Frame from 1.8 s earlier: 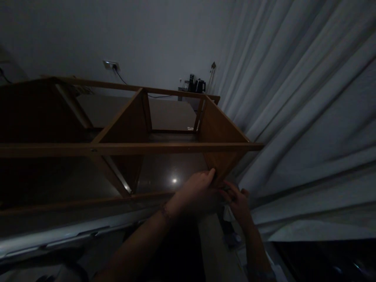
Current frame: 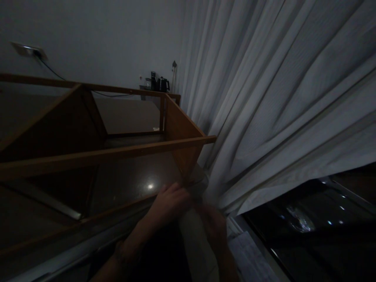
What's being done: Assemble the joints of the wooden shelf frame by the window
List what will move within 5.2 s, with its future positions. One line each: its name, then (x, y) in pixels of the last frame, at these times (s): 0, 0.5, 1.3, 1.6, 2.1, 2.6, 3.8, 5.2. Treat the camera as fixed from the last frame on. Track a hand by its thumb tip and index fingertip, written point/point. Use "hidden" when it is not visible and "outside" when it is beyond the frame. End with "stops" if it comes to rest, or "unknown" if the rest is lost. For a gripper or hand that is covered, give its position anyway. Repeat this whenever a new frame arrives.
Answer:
small metal hex key: (194, 201) (195, 195) (192, 195) (189, 196) stops
left hand: (188, 199)/(187, 198) (185, 179)/(182, 179) (184, 180)/(184, 181) (184, 181)/(185, 181) (184, 180)/(184, 181) (190, 181)/(184, 173) stops
right hand: (200, 209)/(195, 206) (198, 196)/(195, 196) (194, 197)/(190, 196) (193, 195)/(190, 196) (192, 197)/(190, 196) (193, 195)/(191, 201) (190, 201)/(186, 191) (191, 196)/(189, 194)

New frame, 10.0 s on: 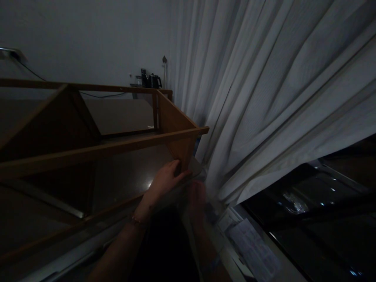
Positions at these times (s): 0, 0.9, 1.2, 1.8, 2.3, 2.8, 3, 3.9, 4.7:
small metal hex key: (189, 185) (187, 187) (187, 185) (187, 185) (187, 187) (201, 186) (215, 178) (207, 130) (209, 130)
right hand: (193, 184)/(190, 185) (190, 187)/(185, 187) (193, 185)/(186, 185) (193, 186)/(187, 185) (194, 186)/(187, 186) (209, 184)/(202, 187) (230, 172)/(217, 178) (202, 129)/(203, 129) (210, 127)/(204, 129)

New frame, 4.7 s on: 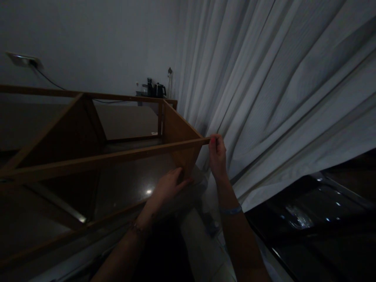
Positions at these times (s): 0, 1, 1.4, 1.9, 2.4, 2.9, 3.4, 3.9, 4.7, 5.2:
small metal hex key: (212, 140) (189, 197) (187, 195) (187, 195) (187, 194) (188, 191) (189, 196) stops
right hand: (213, 138)/(207, 139) (197, 199)/(188, 199) (195, 196)/(186, 195) (194, 198)/(185, 195) (193, 198)/(185, 195) (191, 197)/(186, 189) (197, 194)/(189, 196) (195, 193)/(188, 195) (192, 201)/(183, 197) (192, 200)/(184, 197)

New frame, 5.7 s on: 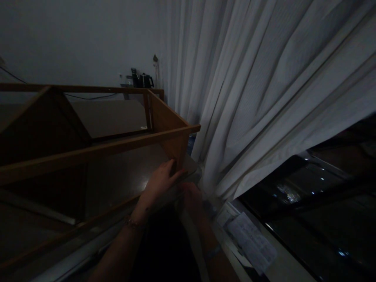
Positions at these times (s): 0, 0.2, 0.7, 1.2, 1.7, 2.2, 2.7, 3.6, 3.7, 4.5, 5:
small metal hex key: (180, 186) (180, 186) (180, 186) (181, 184) (181, 185) (184, 183) (182, 189) (182, 184) (182, 182) (185, 186) (186, 182)
right hand: (185, 185)/(179, 187) (186, 184)/(179, 187) (187, 184)/(178, 187) (190, 183)/(180, 181) (186, 185)/(178, 184) (186, 184)/(188, 176) (188, 182)/(182, 194) (185, 185)/(178, 181) (188, 185)/(180, 178) (189, 183)/(184, 186) (190, 183)/(186, 179)

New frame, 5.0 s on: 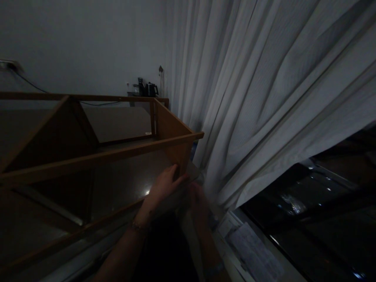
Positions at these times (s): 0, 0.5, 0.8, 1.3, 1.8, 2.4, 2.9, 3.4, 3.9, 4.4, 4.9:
right hand: (193, 188)/(189, 184) (192, 190)/(187, 186) (189, 189)/(184, 188) (187, 190)/(184, 183) (190, 189)/(186, 192) (191, 188)/(186, 186) (192, 189)/(189, 183) (191, 186)/(185, 186) (190, 188)/(183, 191) (189, 191)/(186, 191) (193, 189)/(191, 191)

